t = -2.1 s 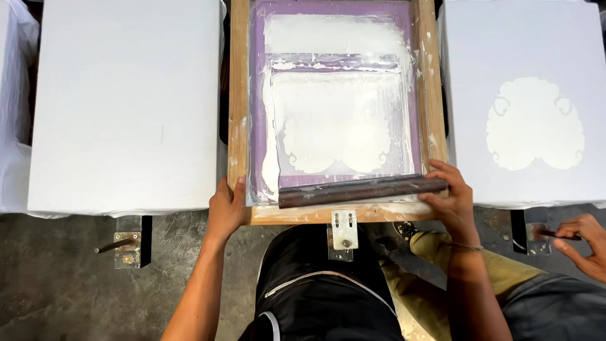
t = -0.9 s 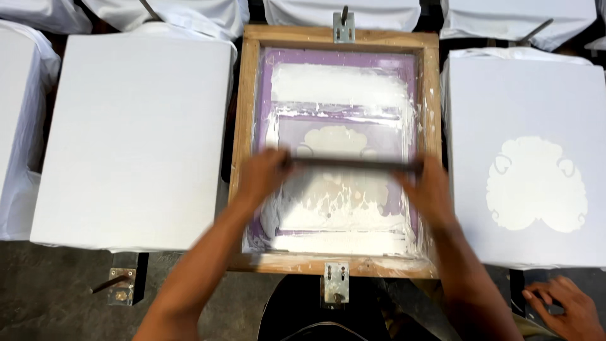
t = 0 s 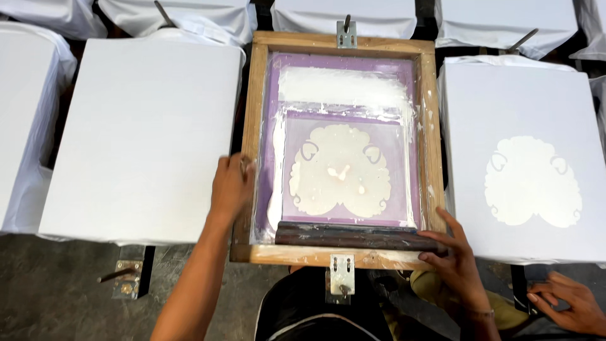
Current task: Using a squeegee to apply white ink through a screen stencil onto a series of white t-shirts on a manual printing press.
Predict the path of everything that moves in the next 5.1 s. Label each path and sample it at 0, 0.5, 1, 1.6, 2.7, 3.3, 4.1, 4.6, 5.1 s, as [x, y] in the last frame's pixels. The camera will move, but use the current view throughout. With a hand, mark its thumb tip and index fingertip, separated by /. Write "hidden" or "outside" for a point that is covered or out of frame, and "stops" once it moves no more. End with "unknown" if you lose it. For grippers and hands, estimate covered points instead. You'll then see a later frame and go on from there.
wooden printing screen with purple mesh: [341, 147] [342, 146] [337, 157] [337, 158] [336, 158] [337, 161] [339, 168] [340, 167] [345, 166]
dark wooden squeegee: [360, 236] [365, 237] [363, 253] [366, 259] [364, 258] [365, 259] [362, 256] stops
left hand: [251, 164]/[249, 160] [248, 138]/[242, 159] [225, 145]/[224, 165] [234, 231]/[247, 220] unknown
right hand: [418, 255]/[419, 234] [435, 254]/[433, 233] [436, 263]/[425, 248] [443, 268]/[426, 249] [440, 266]/[424, 249] [441, 270]/[427, 250] [432, 264]/[429, 249] [432, 268]/[430, 251] [427, 266]/[430, 250]

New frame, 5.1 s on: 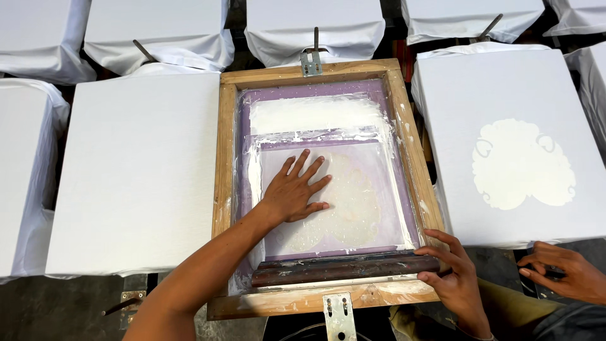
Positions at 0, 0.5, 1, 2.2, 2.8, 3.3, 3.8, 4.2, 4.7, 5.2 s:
left hand: [328, 205]/[329, 176] [342, 206]/[344, 175] [342, 192]/[342, 155] [344, 193]/[341, 156] [342, 197]/[340, 154] [337, 217]/[339, 177] [340, 216]/[343, 181] [345, 217]/[356, 194] [360, 221]/[373, 201] [359, 218]/[373, 201]

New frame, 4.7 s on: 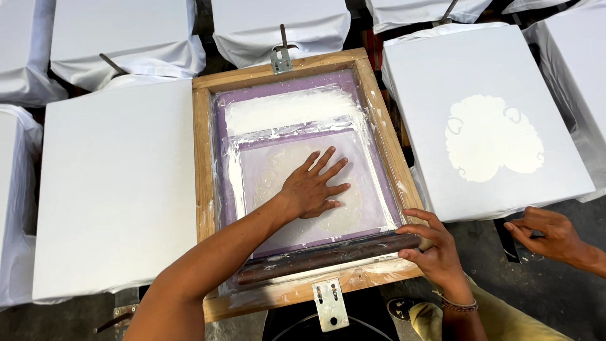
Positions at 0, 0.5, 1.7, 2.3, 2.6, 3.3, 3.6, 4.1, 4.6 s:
left hand: [340, 206]/[351, 187] [338, 203]/[351, 185] [298, 229]/[336, 228] [289, 209]/[319, 203] [290, 211]/[321, 202] [284, 226]/[316, 221] [275, 225]/[310, 222] [266, 236]/[303, 236] [261, 236]/[296, 230]

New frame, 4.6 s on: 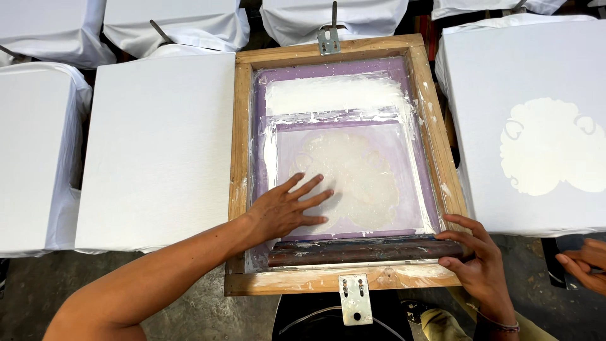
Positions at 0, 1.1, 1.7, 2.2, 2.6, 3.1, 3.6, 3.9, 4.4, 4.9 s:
left hand: [291, 220]/[328, 219] [280, 171]/[320, 155] [303, 179]/[333, 167] [307, 178]/[336, 166] [301, 171]/[328, 156] [286, 163]/[313, 139] [292, 165]/[318, 141] [292, 164]/[320, 141] [295, 162]/[325, 142] [286, 178]/[314, 164]

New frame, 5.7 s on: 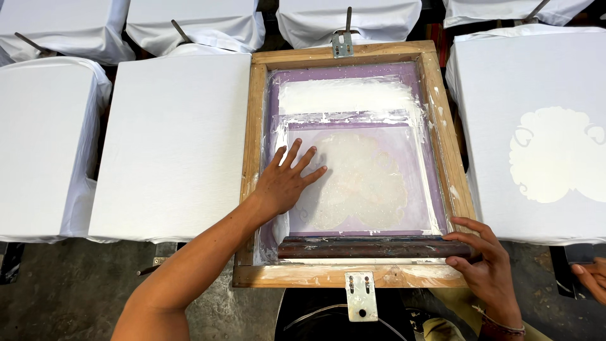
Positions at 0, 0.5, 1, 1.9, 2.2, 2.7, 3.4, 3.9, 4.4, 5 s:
left hand: [296, 183]/[325, 168] [292, 184]/[324, 169] [287, 175]/[317, 158] [280, 190]/[309, 169] [283, 191]/[315, 172] [275, 198]/[304, 175] [278, 207]/[301, 190] [289, 202]/[316, 185] [300, 202]/[327, 183] [296, 211]/[320, 198]

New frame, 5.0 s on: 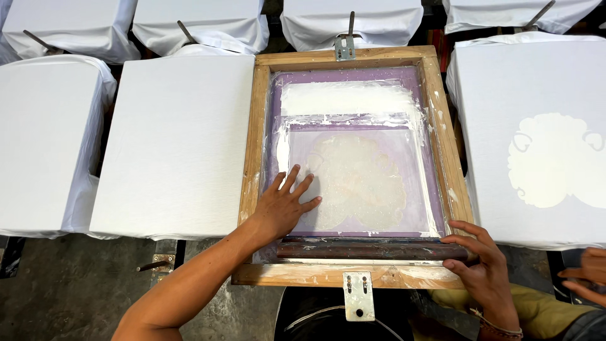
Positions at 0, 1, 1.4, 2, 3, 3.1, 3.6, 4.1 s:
dark wooden squeegee: [372, 249] [370, 252] [370, 251] [366, 251] [375, 244] [373, 244] [373, 252] [365, 199]
left hand: [296, 211]/[320, 198] [313, 213]/[347, 211] [300, 212]/[333, 213] [365, 216]/[387, 199] [273, 205]/[267, 194] [255, 208]/[247, 203] [245, 222]/[239, 225] [224, 239]/[223, 239]
right hand: [441, 260]/[442, 242] [440, 261]/[441, 244] [440, 262]/[441, 244] [439, 259]/[441, 243] [427, 262]/[430, 240] [393, 263]/[391, 239] [365, 259]/[347, 242] [366, 204]/[343, 193]

